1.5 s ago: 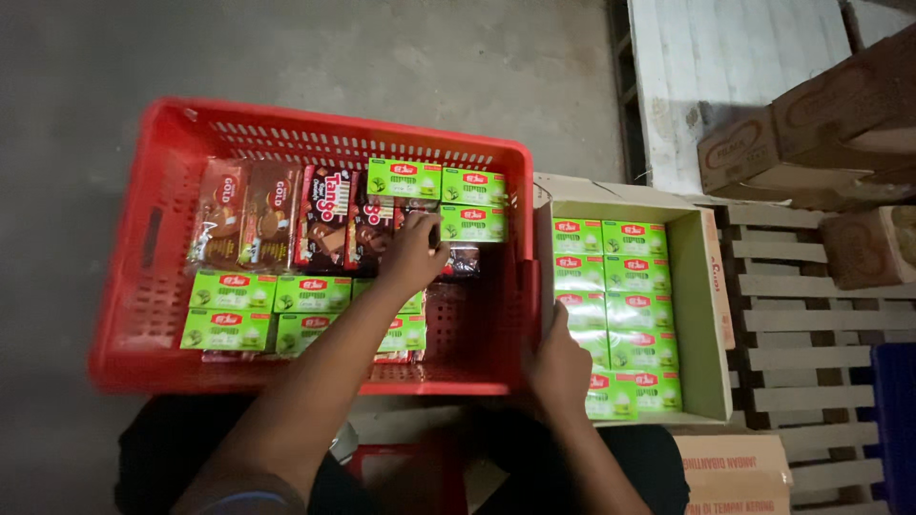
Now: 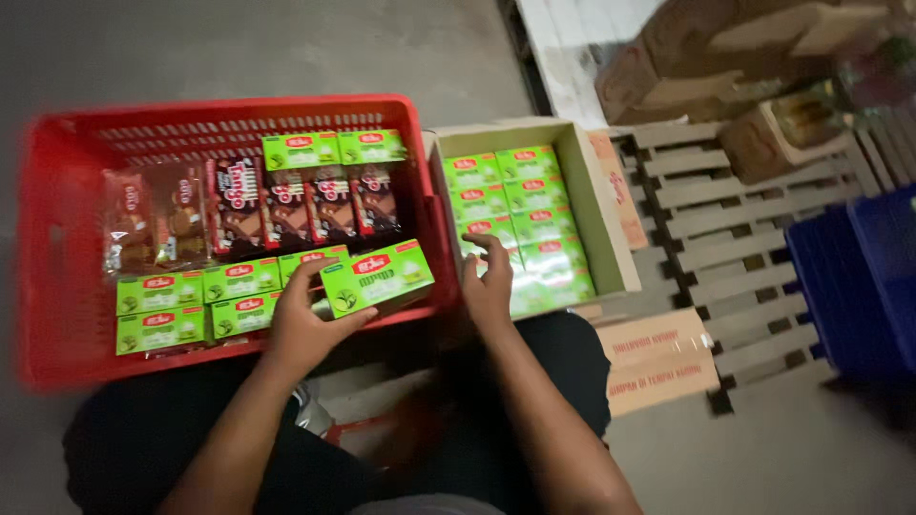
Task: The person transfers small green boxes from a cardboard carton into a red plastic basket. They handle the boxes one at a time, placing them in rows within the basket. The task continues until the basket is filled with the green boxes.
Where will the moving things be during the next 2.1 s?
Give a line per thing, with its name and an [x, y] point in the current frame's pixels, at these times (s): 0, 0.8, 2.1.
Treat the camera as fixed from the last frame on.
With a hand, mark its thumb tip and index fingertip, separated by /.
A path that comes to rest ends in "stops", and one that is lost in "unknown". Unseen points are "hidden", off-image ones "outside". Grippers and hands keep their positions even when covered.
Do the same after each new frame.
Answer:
small green tea box: [376, 278] [602, 272] [596, 285]
left hand: [372, 313]/[335, 257] [479, 344]/[486, 299] [468, 350]/[480, 310]
right hand: [465, 257]/[463, 236] [616, 302]/[617, 258] [542, 291]/[553, 266]

